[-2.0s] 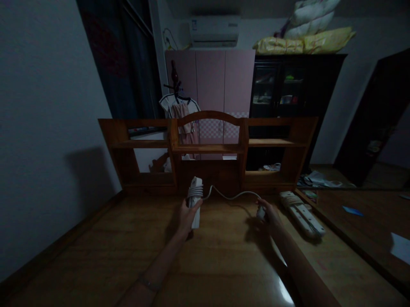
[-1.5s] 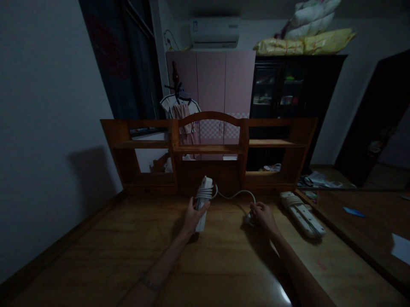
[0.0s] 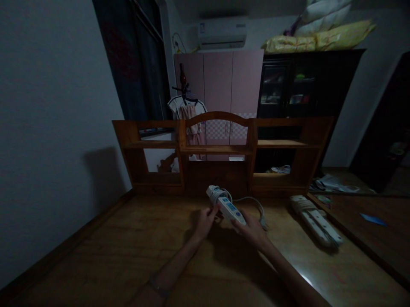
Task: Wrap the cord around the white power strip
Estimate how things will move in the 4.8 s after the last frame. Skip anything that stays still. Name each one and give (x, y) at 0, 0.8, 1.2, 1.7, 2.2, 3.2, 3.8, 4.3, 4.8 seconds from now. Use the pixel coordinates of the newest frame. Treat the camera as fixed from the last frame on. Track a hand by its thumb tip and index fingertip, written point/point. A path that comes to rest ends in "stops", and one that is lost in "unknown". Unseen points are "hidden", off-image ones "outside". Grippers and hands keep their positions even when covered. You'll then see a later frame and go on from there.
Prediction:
white power strip with cord: (226, 206) (236, 207) (234, 207) (233, 207) (242, 192) (242, 200) (235, 194) (232, 198) (233, 205)
left hand: (218, 205)/(221, 213) (212, 202)/(210, 210) (208, 201)/(208, 209) (206, 200)/(205, 209) (205, 201)/(208, 205) (201, 200)/(205, 205) (224, 211)/(218, 194) (234, 227)/(232, 223) (199, 198)/(203, 203)
right hand: (235, 219)/(234, 213) (250, 206)/(249, 207) (248, 209)/(249, 206) (253, 204)/(250, 208) (260, 199)/(252, 199) (268, 197)/(262, 200) (256, 202)/(245, 201) (254, 203)/(245, 201) (255, 203)/(250, 208)

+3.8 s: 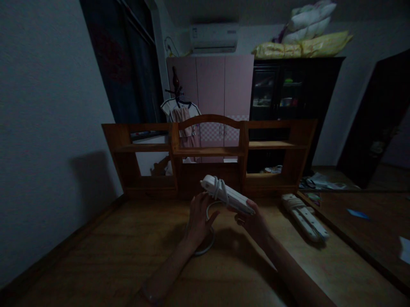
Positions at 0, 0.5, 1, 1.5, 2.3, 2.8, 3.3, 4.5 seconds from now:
white power strip with cord: (227, 195) (225, 199) (226, 206) (233, 197) (227, 205) (232, 199) (229, 198) (241, 192)
left hand: (216, 212)/(211, 196) (227, 228)/(225, 224) (192, 201)/(197, 206) (214, 220)/(223, 211) (177, 200)/(175, 195) (211, 209)/(205, 193) (209, 209)/(211, 199) unknown
right hand: (247, 202)/(237, 201) (245, 203)/(237, 202) (247, 203)/(242, 208) (255, 199)/(247, 199) (250, 202)/(243, 210) (255, 199)/(248, 201) (252, 199)/(245, 202) (264, 200)/(253, 200)

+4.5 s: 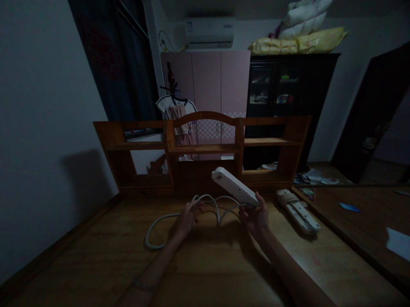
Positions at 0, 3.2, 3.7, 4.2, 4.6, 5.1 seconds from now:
white power strip with cord: (236, 188) (193, 211) outside outside (140, 266) (198, 287)
right hand: (258, 196)/(248, 196) (193, 248)/(207, 213) (175, 278)/(163, 273) unknown

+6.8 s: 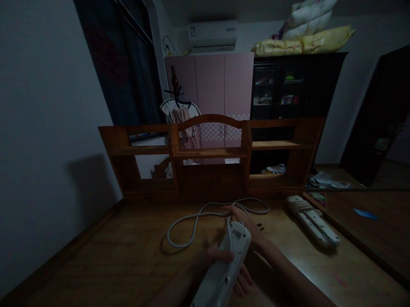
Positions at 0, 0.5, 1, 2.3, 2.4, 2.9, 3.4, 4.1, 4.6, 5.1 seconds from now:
white power strip with cord: (224, 268) (210, 236) (201, 224) (204, 229) (203, 230) (211, 238) (203, 229) (229, 229) (237, 243) (232, 237)
left hand: (232, 254)/(242, 246) (215, 217)/(222, 220) (205, 210)/(201, 204) (211, 212)/(200, 194) (209, 212)/(199, 196) (221, 222)/(209, 198) (209, 210)/(195, 194) (231, 238)/(233, 211) (235, 257)/(236, 219) (237, 249)/(228, 215)
right hand: (231, 222)/(223, 209) (233, 218)/(230, 216) (231, 221)/(232, 222) (229, 233)/(232, 236) (230, 229)/(232, 233) (230, 222)/(227, 208) (228, 222)/(227, 223) (232, 233)/(234, 236) (237, 241)/(243, 229) (232, 219)/(232, 224)

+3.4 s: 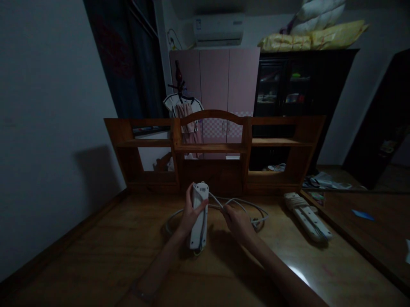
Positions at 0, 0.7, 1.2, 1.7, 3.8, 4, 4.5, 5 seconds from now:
white power strip with cord: (200, 216) (224, 216) (230, 229) (226, 223) (204, 209) (198, 206) (206, 204) (214, 216)
left hand: (206, 199)/(194, 184) (225, 224)/(229, 200) (229, 241)/(231, 208) (230, 233)/(223, 203) (209, 202)/(199, 191) (204, 200)/(193, 189) (210, 208)/(202, 190) (211, 221)/(222, 202)
right hand: (224, 212)/(223, 212) (226, 219)/(228, 223) (230, 226)/(237, 217) (227, 207)/(227, 212) (231, 207)/(233, 211) (236, 205)/(237, 208) (228, 218)/(221, 213) (231, 214)/(230, 208)

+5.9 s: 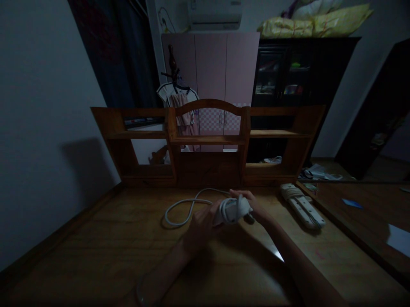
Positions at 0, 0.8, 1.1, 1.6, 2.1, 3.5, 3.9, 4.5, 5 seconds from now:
white power strip with cord: (224, 213) (210, 207) (212, 212) (212, 211) (189, 195) (158, 232) (171, 246) (183, 192) (189, 190)
left hand: (223, 223)/(222, 202) (218, 203)/(213, 194) (220, 207)/(216, 197) (221, 207)/(216, 197) (194, 189)/(187, 182) (89, 284)/(139, 237) (161, 268)/(178, 230) (191, 184)/(185, 177) (195, 194)/(188, 178)
right hand: (235, 192)/(236, 201) (228, 199)/(232, 181) (230, 201)/(226, 191) (230, 200)/(226, 191) (216, 215)/(215, 213) (235, 199)/(236, 196) (218, 216)/(207, 206) (230, 197)/(227, 195) (217, 207)/(214, 203)

